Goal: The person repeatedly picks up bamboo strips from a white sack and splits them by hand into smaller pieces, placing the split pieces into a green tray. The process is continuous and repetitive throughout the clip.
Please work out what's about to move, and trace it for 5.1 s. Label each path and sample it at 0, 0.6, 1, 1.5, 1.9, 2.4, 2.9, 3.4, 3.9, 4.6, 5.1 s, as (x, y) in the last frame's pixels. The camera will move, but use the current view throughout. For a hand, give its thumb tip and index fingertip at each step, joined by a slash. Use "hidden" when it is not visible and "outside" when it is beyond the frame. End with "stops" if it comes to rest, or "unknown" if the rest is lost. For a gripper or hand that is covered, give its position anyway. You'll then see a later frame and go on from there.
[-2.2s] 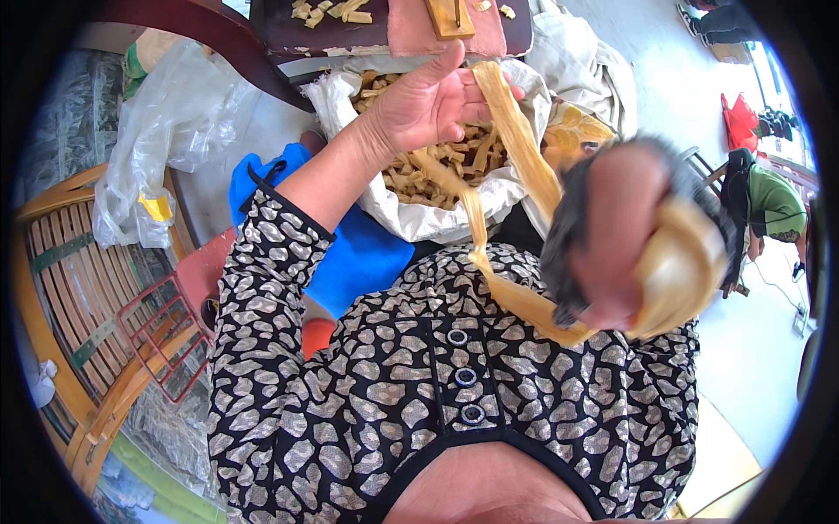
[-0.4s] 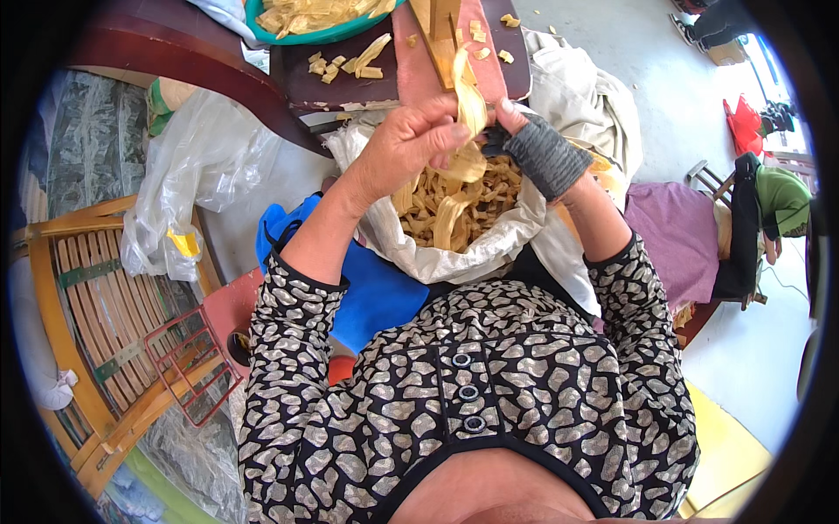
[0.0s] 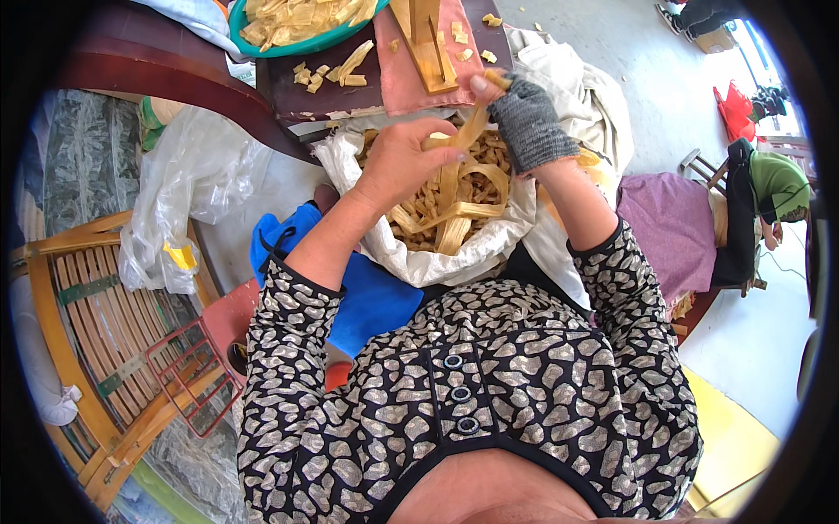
long pale yellow strip: (472, 124) (473, 113) (471, 108) (439, 143) (418, 145) (439, 101) (423, 107) (436, 101) (448, 98) (467, 106) (456, 98)
left hand: (459, 154)/(450, 140) (452, 120)/(443, 123) (453, 121)/(442, 125) (429, 111)/(446, 133) (437, 132)/(448, 133) (424, 116)/(433, 98) (424, 100)/(424, 94) (423, 97)/(424, 87) (439, 99)/(444, 93) (426, 127)/(422, 124) (422, 87)/(435, 124)
right hand: (470, 83)/(465, 81) (491, 75)/(486, 71) (487, 84)/(473, 81) (449, 164)/(435, 139) (417, 164)/(422, 160) (448, 97)/(452, 111) (426, 127)/(445, 104) (445, 91)/(444, 112) (449, 78)/(453, 100) (481, 67)/(483, 76) (481, 74)/(485, 96)

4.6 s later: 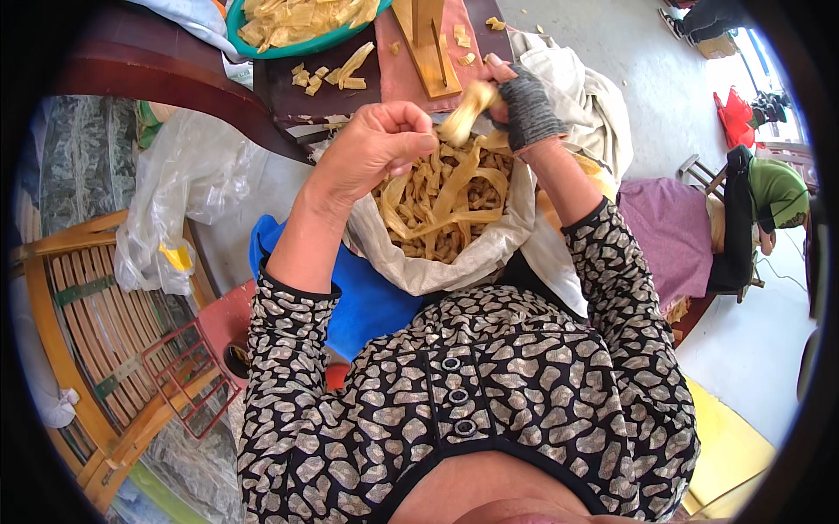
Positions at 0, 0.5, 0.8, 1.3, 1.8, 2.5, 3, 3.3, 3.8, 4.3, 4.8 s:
long pale yellow strip: (468, 111) (458, 104) (453, 109) (443, 130) (441, 166) (453, 145) (426, 102) (436, 72) (435, 53) (469, 69) (444, 115)
left hand: (428, 135)/(424, 132) (424, 93)/(436, 130) (440, 107)/(432, 95) (446, 137)/(449, 126) (437, 173)/(434, 165) (437, 143)/(448, 124) (418, 100)/(420, 91) (426, 75)/(428, 71) (419, 54)/(414, 57) (415, 70)/(424, 64) (433, 106)/(458, 143)
right hand: (483, 72)/(485, 81) (484, 80)/(487, 102) (464, 118)/(465, 125) (448, 138)/(453, 145) (457, 168)/(467, 158) (461, 158)/(471, 148) (443, 121)/(443, 117) (454, 80)/(477, 84) (456, 56)/(462, 57) (469, 73)/(466, 86) (447, 125)/(445, 106)

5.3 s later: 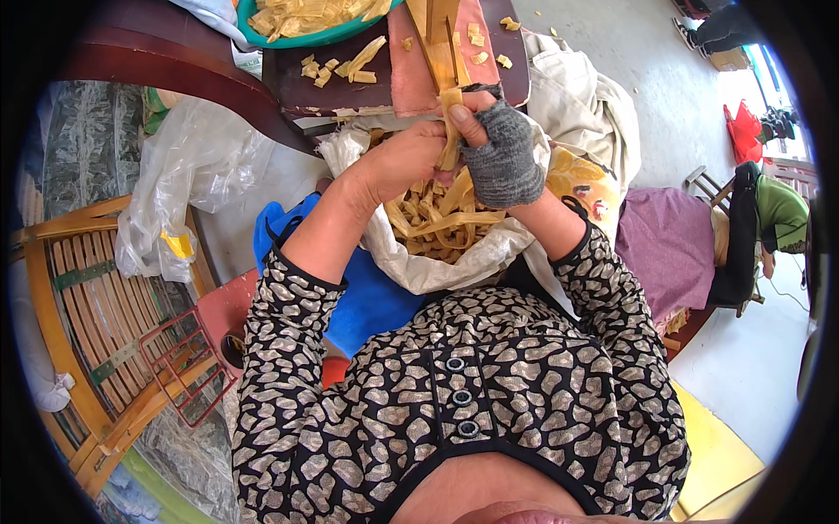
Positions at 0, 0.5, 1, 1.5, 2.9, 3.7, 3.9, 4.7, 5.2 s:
long pale yellow strip: (451, 124) (445, 122) (446, 107) (454, 109) (445, 77) (478, 65) (459, 68) (448, 123) (443, 110)
left hand: (459, 143)/(476, 149) (442, 101)/(456, 87) (444, 99)/(447, 90) (468, 123)/(455, 124) (437, 80)/(438, 72) (431, 77)/(425, 73) (439, 91)/(432, 83) (456, 146)/(464, 141) (446, 105)/(457, 94)
right hand: (450, 110)/(453, 114) (445, 106)/(449, 113) (455, 112)/(451, 119) (463, 100)/(459, 118) (458, 80)/(482, 91) (477, 74)/(476, 67) (467, 81)/(473, 71) (457, 113)/(457, 121) (449, 114)/(453, 124)

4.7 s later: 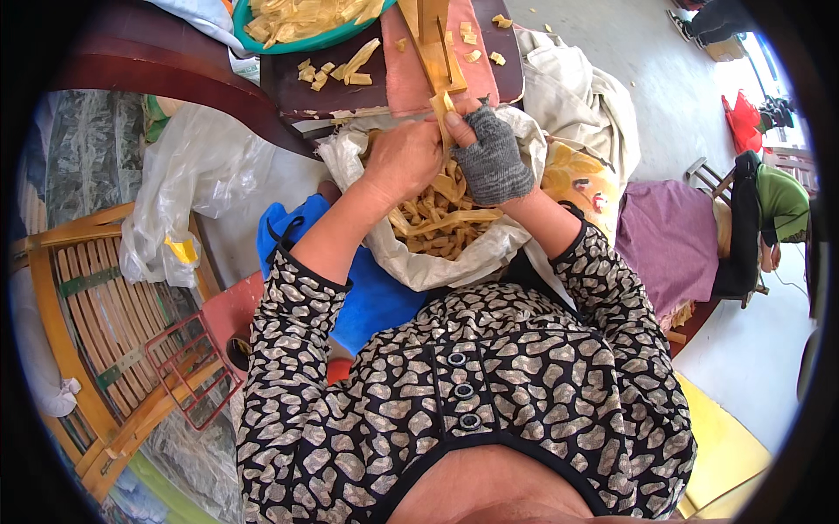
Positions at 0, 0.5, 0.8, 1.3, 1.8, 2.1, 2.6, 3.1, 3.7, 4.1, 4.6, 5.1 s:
long pale yellow strip: (443, 121) (437, 109) (457, 94) (458, 93) (455, 110) (451, 134) (440, 88) (445, 46) (479, 73) (423, 132) (442, 130) (447, 123)
left hand: (452, 143)/(461, 138) (440, 104)/(451, 92) (443, 94)/(453, 84) (450, 95)/(455, 96) (444, 107)/(446, 82) (443, 128)/(461, 103) (431, 85)/(431, 74) (429, 48)/(427, 48) (429, 85)/(421, 80) (447, 118)/(470, 145) (456, 154)/(466, 153) (440, 119)/(446, 103)
right hand: (451, 111)/(452, 119) (443, 112)/(448, 121) (463, 105)/(467, 98) (474, 81)/(470, 98) (474, 99)/(484, 105) (448, 128)/(463, 144) (456, 103)/(467, 110) (463, 49)/(475, 48) (484, 79)/(488, 72) (436, 135)/(441, 123) (448, 116)/(446, 116) (454, 111)/(451, 126)

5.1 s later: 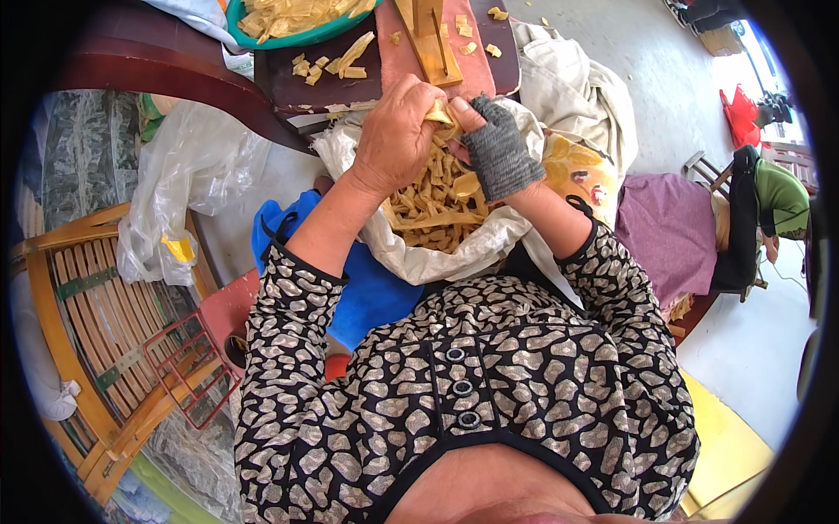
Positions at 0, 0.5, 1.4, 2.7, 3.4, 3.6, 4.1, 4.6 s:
long pale yellow strip: (442, 115) (442, 106) (473, 104) (443, 55) (468, 56) (448, 62) (418, 136) (449, 110)
left hand: (435, 111)/(440, 96) (439, 99)/(435, 94) (442, 114)/(441, 111) (419, 55)/(425, 52) (422, 74)/(419, 66) (442, 110)/(441, 105) (438, 113)/(462, 117) (422, 104)/(443, 86)
right hand: (449, 103)/(446, 119) (454, 108)/(446, 120) (500, 60)/(495, 81) (461, 58)/(479, 71) (469, 61)/(479, 63) (460, 79)/(465, 69) (427, 145)/(424, 133) (451, 87)/(447, 99)

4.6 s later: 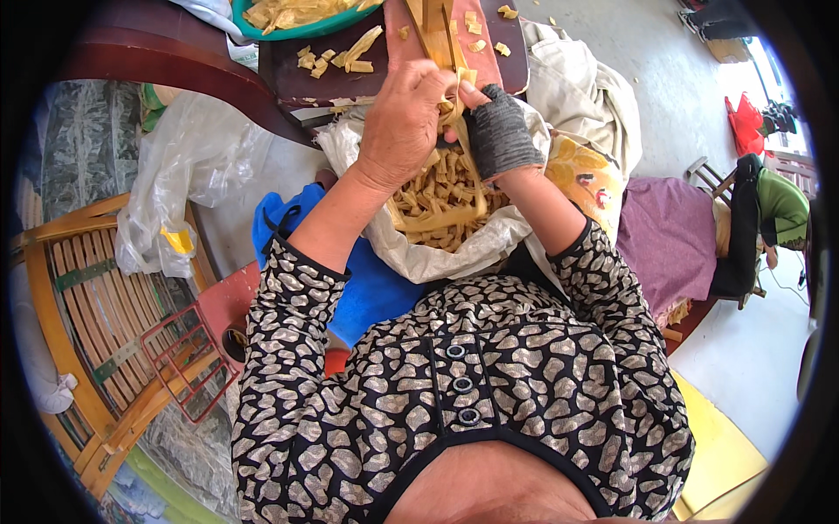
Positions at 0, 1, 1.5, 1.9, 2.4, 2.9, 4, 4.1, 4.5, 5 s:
long pale yellow strip: (458, 107) (459, 84) (470, 95) (466, 131) (463, 157) (448, 70) (495, 66) (495, 68) (499, 61) (440, 113)
short knotted yellow piece: hidden hidden hidden hidden hidden hidden (418, 62) (421, 63) (435, 79) hidden
left hand: (431, 101)/(453, 83) (453, 89)/(455, 88) (431, 90)/(431, 84) (468, 145)/(469, 99) (451, 142)/(436, 139) (434, 67)/(431, 63) (414, 51)/(428, 48) (411, 52)/(422, 46) (431, 77)/(438, 70) (464, 115)/(483, 158)
right hand: (461, 85)/(456, 96) (466, 87)/(462, 98) (512, 74)/(507, 92) (461, 118)/(469, 126) (468, 171)/(479, 161) (473, 73)/(487, 79) (468, 76)/(474, 83) (466, 76)/(471, 89) (470, 63)/(464, 89) (461, 121)/(461, 102)

